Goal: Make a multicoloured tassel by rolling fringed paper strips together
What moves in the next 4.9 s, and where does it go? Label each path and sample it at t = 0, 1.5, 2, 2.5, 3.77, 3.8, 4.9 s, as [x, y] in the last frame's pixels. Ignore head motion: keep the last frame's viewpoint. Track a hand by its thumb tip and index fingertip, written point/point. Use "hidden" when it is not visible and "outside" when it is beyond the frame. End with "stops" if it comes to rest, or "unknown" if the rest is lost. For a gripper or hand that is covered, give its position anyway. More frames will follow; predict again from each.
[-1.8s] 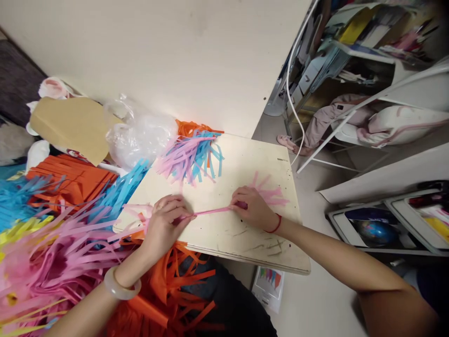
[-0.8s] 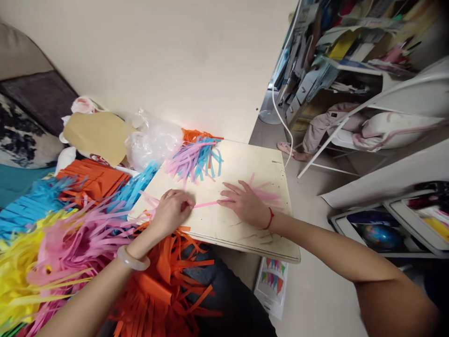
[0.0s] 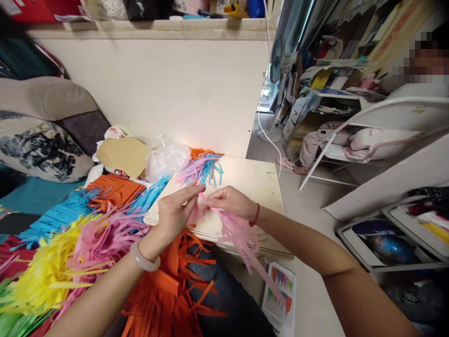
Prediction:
pink fringed paper tassel: [214, 212] [149, 204] [154, 215] [157, 213] [151, 206] [152, 206] [199, 162]
left hand: [196, 193]/[204, 187] [142, 185]/[148, 190] [149, 187]/[156, 195] [147, 187]/[156, 194] [188, 207]/[192, 209] [188, 207]/[192, 208] [100, 216]/[101, 216]

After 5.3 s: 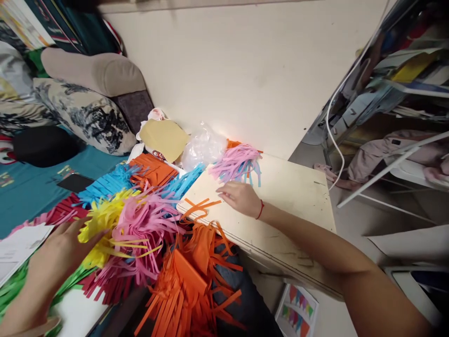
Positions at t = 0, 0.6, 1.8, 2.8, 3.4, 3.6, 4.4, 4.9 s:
yellow fringed paper tassel: hidden hidden hidden hidden [86, 238] [77, 243] [53, 151] [232, 211]
left hand: [99, 228]/[89, 219] [81, 267]/[93, 251] [64, 240]/[60, 243] unknown
right hand: [219, 193]/[216, 192] [236, 222]/[231, 226] [233, 228]/[228, 230] [219, 227]/[215, 229] [222, 235]/[218, 238] [224, 238]/[219, 240] [184, 213]/[182, 132] [256, 221]/[255, 227]

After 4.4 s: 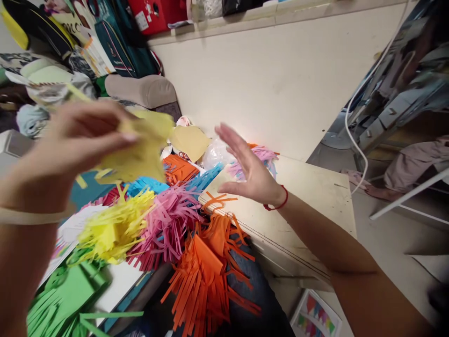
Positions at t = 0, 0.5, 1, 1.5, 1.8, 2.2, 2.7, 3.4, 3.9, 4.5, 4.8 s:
yellow fringed paper tassel: [140, 145] [247, 202] [274, 213] [264, 206] [266, 212] [275, 222] [267, 217] [263, 214] [267, 214] stops
left hand: [136, 130]/[127, 132] [252, 180]/[248, 182] [271, 231]/[267, 213] [244, 211]/[244, 213] [238, 215]/[249, 202] [256, 235]/[264, 226] [252, 225]/[257, 224] [254, 209]/[251, 209] [258, 230]/[266, 219] [257, 226]/[264, 216] [261, 218]/[262, 219]
right hand: [213, 189]/[213, 133] [269, 213]/[268, 219] [316, 206]/[310, 204] [282, 220]/[269, 212] [280, 228]/[268, 222] [297, 219]/[310, 199] [283, 229]/[275, 228] [274, 213]/[280, 218] [274, 214]/[280, 219] [274, 212]/[280, 215] [270, 221]/[269, 215]

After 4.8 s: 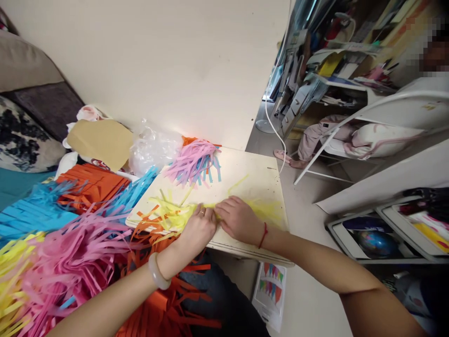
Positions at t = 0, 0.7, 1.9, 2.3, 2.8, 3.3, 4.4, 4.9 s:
left hand: [209, 218]/[211, 218] [207, 217]/[208, 216] [211, 229]/[218, 211] [213, 226]/[216, 211] [207, 210]/[210, 213] [196, 211]/[194, 213] [198, 217]/[205, 215] [205, 209]/[204, 213]
right hand: [217, 220]/[216, 213] [220, 215]/[220, 216] [223, 204]/[229, 209] [224, 204]/[225, 204] [216, 208]/[219, 210] [228, 207]/[232, 209] [217, 218]/[208, 209] [211, 206]/[213, 209]

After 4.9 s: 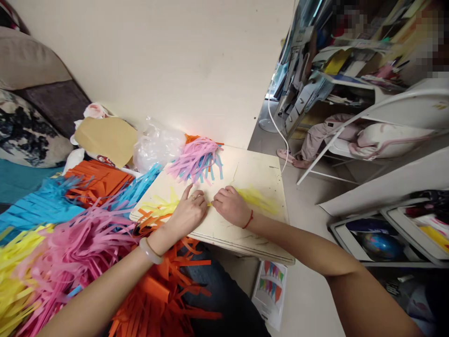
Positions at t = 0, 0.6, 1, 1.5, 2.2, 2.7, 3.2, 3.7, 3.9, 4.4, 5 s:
yellow fringed paper tassel: [210, 203] [212, 208] [211, 209] [212, 206] [210, 217] [198, 232] [187, 220] [170, 227] [174, 230] [181, 233] [178, 207]
left hand: [207, 206]/[205, 210] [199, 207]/[198, 209] [197, 205]/[195, 208] [201, 209]/[204, 209] [197, 213]/[207, 208] [184, 193]/[184, 189] [129, 185]/[139, 187] [125, 181]/[134, 186] [143, 180]/[153, 183] [174, 195]/[178, 201] [187, 205]/[187, 205]
right hand: [212, 203]/[214, 206] [224, 201]/[226, 206] [225, 202]/[226, 203] [227, 201]/[223, 203] [204, 221]/[209, 228] [183, 213]/[184, 215] [151, 194]/[152, 195] [154, 149]/[157, 146] [159, 142]/[161, 142] [174, 194]/[176, 187] [188, 202]/[186, 199]

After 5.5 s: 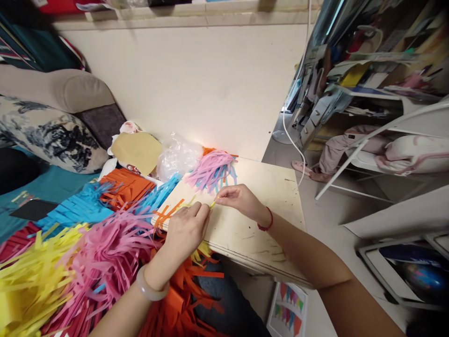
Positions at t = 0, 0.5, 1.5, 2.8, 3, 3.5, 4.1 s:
yellow fringed paper tassel: [200, 229] [218, 169] [218, 179] [222, 178] stops
yellow fringed paper sheet: hidden hidden hidden outside [67, 184] [188, 190] [237, 220]
left hand: [208, 211]/[205, 217] outside outside outside [39, 191]/[28, 197] [163, 201]/[162, 203] [230, 236]/[234, 233]
right hand: [213, 204]/[214, 204] [245, 165]/[246, 160] [225, 179]/[223, 172] [135, 217]/[124, 193] [75, 198]/[62, 143] [224, 176]/[201, 167] [248, 247]/[240, 221]

